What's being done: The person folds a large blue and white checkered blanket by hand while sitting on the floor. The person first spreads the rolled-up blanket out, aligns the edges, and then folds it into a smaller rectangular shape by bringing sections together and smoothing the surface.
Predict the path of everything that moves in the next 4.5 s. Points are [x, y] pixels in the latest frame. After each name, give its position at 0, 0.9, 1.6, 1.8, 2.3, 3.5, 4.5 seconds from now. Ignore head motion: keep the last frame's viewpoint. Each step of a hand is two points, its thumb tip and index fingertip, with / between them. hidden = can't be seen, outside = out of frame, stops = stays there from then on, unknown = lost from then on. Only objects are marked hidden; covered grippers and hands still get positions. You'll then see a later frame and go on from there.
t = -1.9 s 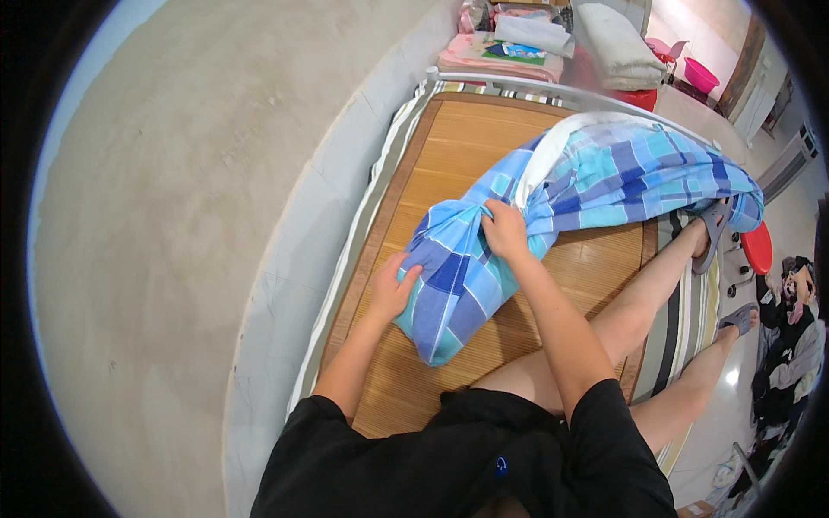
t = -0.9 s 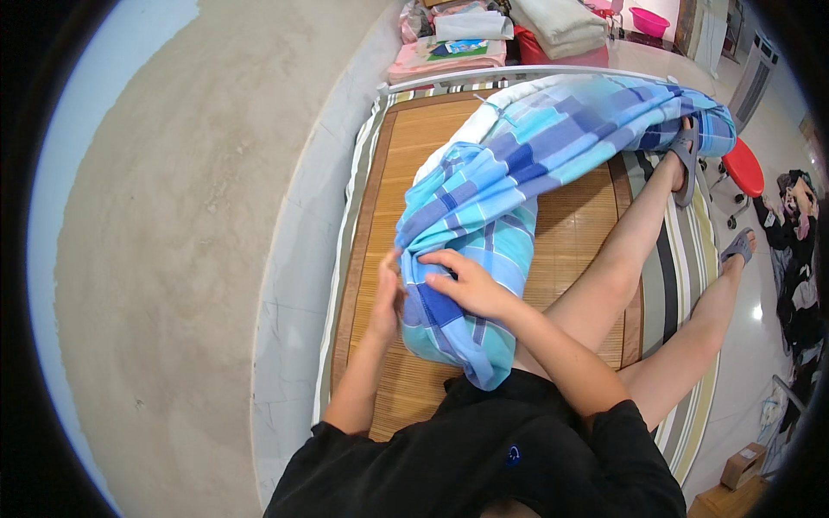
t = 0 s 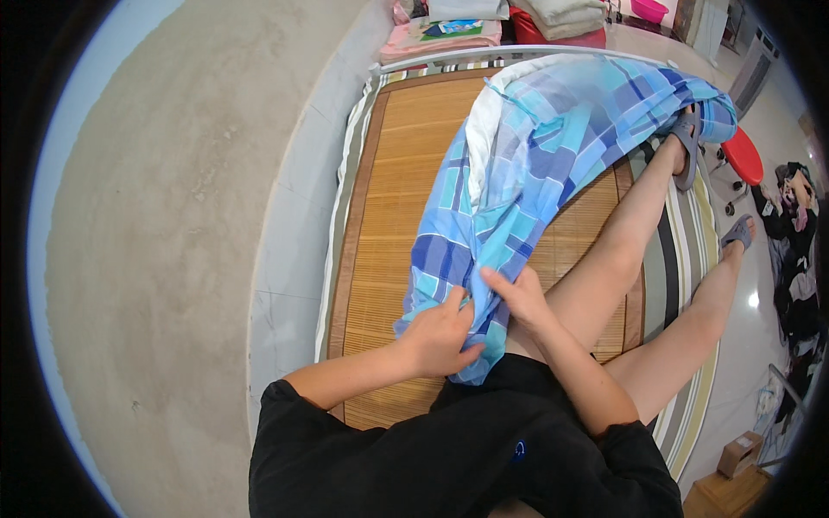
blue and white checkered blanket: [525, 175] [505, 178] [529, 173] [526, 184] [531, 178] [516, 174] [522, 188]
left hand: [471, 340]/[466, 303] [395, 262]/[413, 256] [395, 266]/[409, 257] [365, 245]/[388, 233] [435, 281]/[438, 258] [427, 281]/[438, 271] [430, 308]/[434, 295]
right hand: [493, 263]/[487, 263] [459, 306]/[466, 288] [453, 309]/[477, 305] [494, 331]/[510, 327] [441, 272]/[436, 231] [459, 261]/[457, 246] [463, 312]/[465, 297]

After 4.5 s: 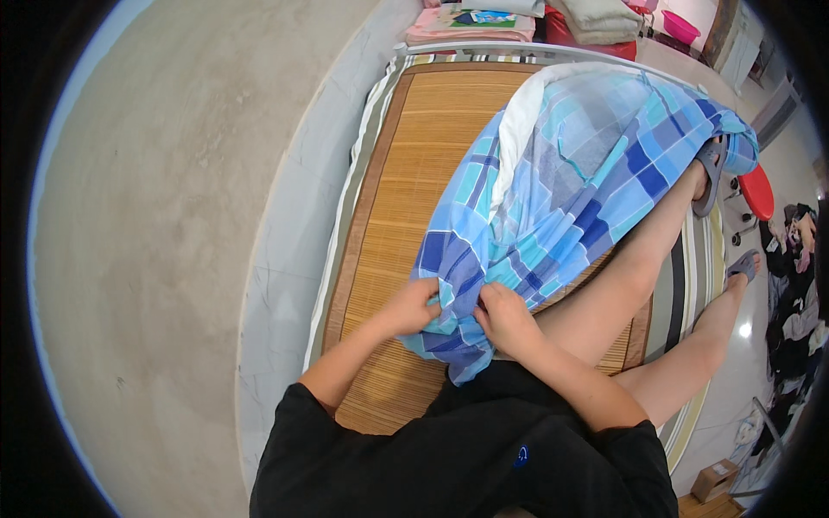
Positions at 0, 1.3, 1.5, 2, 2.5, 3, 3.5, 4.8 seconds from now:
blue and white checkered blanket: [551, 194] [533, 192] [535, 192] [525, 206] [566, 197] [559, 202] [551, 205] [548, 207]
left hand: [440, 306]/[446, 292] [426, 299]/[418, 275] [425, 292]/[425, 276] [398, 248]/[415, 245] [448, 261]/[459, 256] [435, 355]/[434, 323] [447, 311]/[431, 296] [424, 316]/[425, 307]
right hand: [475, 314]/[479, 298] [459, 318]/[460, 309] [453, 317]/[457, 312] [461, 318]/[466, 305] [476, 351]/[481, 346] [461, 389]/[451, 382] [465, 303]/[463, 315] [441, 267]/[450, 287]

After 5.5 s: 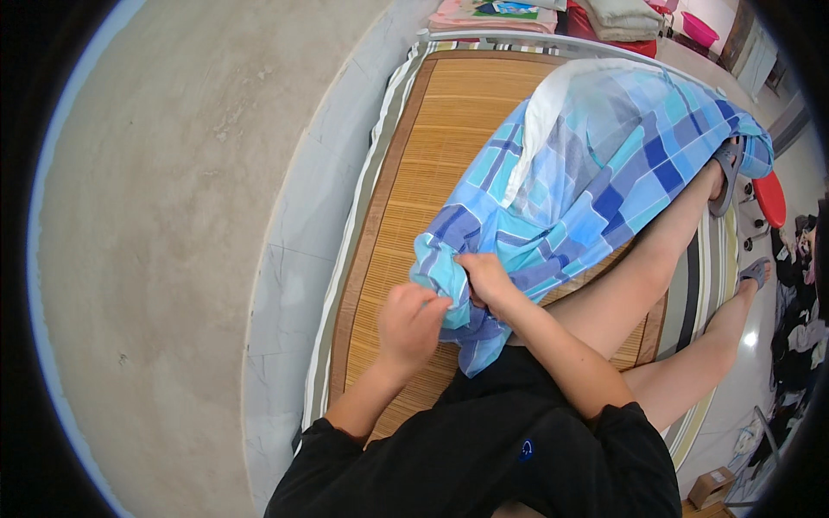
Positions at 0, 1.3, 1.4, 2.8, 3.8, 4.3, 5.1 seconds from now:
blue and white checkered blanket: [570, 188] [571, 192] [571, 191] [584, 180] [493, 214] [532, 176] [496, 176]
left hand: [439, 305]/[443, 299] [447, 292]/[436, 277] [446, 293]/[435, 278] [409, 294]/[435, 270] [274, 195]/[291, 182] [344, 167]/[345, 178] [399, 253]/[375, 224]
right hand: [457, 256]/[459, 278] [450, 257]/[451, 276] [450, 259]/[452, 275] [515, 148]/[510, 134] [460, 156]/[479, 147] [475, 289]/[456, 260] [445, 185]/[444, 177]

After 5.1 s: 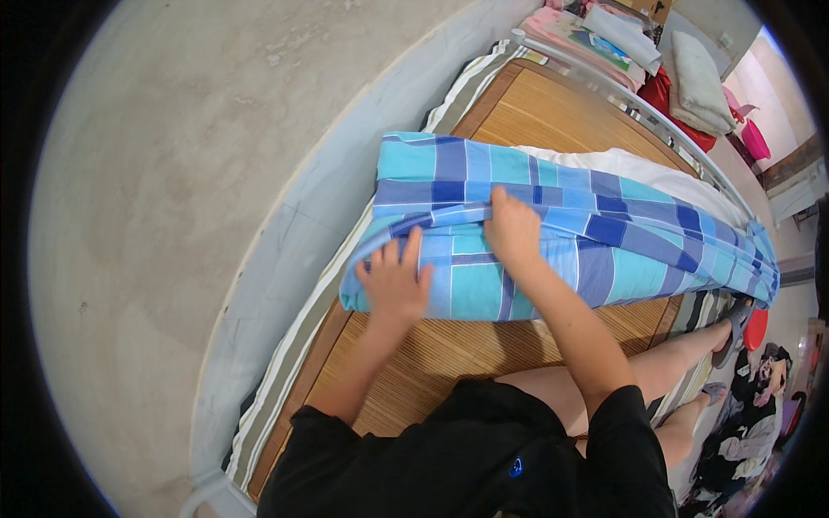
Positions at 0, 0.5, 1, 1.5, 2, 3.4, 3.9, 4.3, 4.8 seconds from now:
blue and white checkered blanket: [557, 233] [554, 236] [559, 235] [562, 275] [603, 269] [654, 274] [653, 265] [662, 278] [668, 267]
left hand: [432, 270]/[420, 233] [404, 240]/[409, 218] [414, 234]/[424, 216] [452, 252]/[449, 229] [562, 260]/[575, 239] [603, 261]/[601, 245] [685, 278]/[702, 260] [672, 251]/[669, 249] [674, 222]/[669, 219]
right hand: [499, 215]/[501, 206] [456, 244]/[468, 226] [456, 250]/[484, 251] [463, 380]/[484, 373] [618, 292]/[629, 277] [640, 342]/[640, 327] [675, 332]/[693, 307] [687, 288]/[696, 284] [671, 279]/[664, 300]

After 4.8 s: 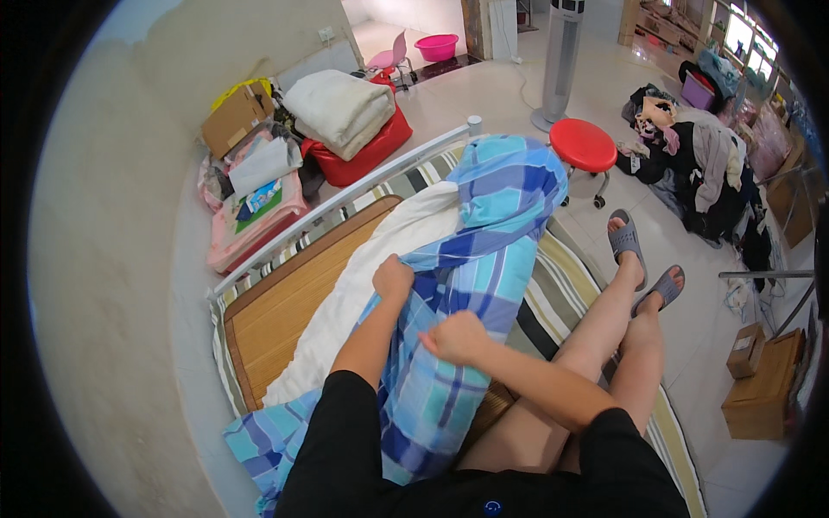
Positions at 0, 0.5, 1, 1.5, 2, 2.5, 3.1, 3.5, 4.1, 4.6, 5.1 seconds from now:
blue and white checkered blanket: [427, 311] [434, 330] [426, 319] [403, 337] [490, 355] [467, 349] [482, 349] [509, 385] [525, 406] [535, 387] [569, 422]
left hand: [401, 267]/[399, 268] [405, 297]/[401, 295] [395, 300]/[387, 292] [504, 338]/[464, 304] [500, 425]/[512, 388] [561, 333]/[524, 301] [598, 350]/[573, 346] [619, 441]/[620, 435] [638, 471]/[632, 461] [575, 285]/[553, 281] [609, 329]/[606, 332]
right hand: [420, 339]/[444, 347] [476, 310]/[466, 285] [460, 238]/[464, 231] [486, 237]/[488, 240] [577, 253]/[580, 253] [544, 279]/[553, 252] [584, 238]/[584, 231] [596, 280]/[576, 225] [581, 373]/[585, 349] [579, 390]/[587, 372] [661, 336]/[663, 332]

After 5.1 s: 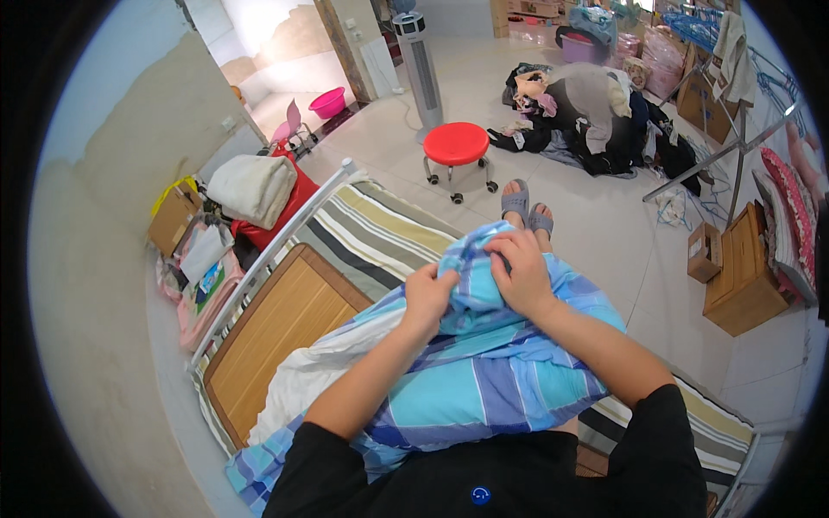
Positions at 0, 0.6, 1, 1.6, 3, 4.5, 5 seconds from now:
left hand: [455, 274]/[457, 278] [446, 323]/[453, 323] [430, 335]/[442, 307] [460, 319]/[463, 301] [446, 299]/[441, 271] [432, 326]/[436, 300] [422, 302]/[425, 285]
right hand: [492, 257]/[491, 253] [472, 330]/[475, 322] [493, 269]/[496, 271] [482, 309]/[476, 310] [479, 288]/[470, 272] [474, 265]/[466, 270] [462, 282]/[459, 277]

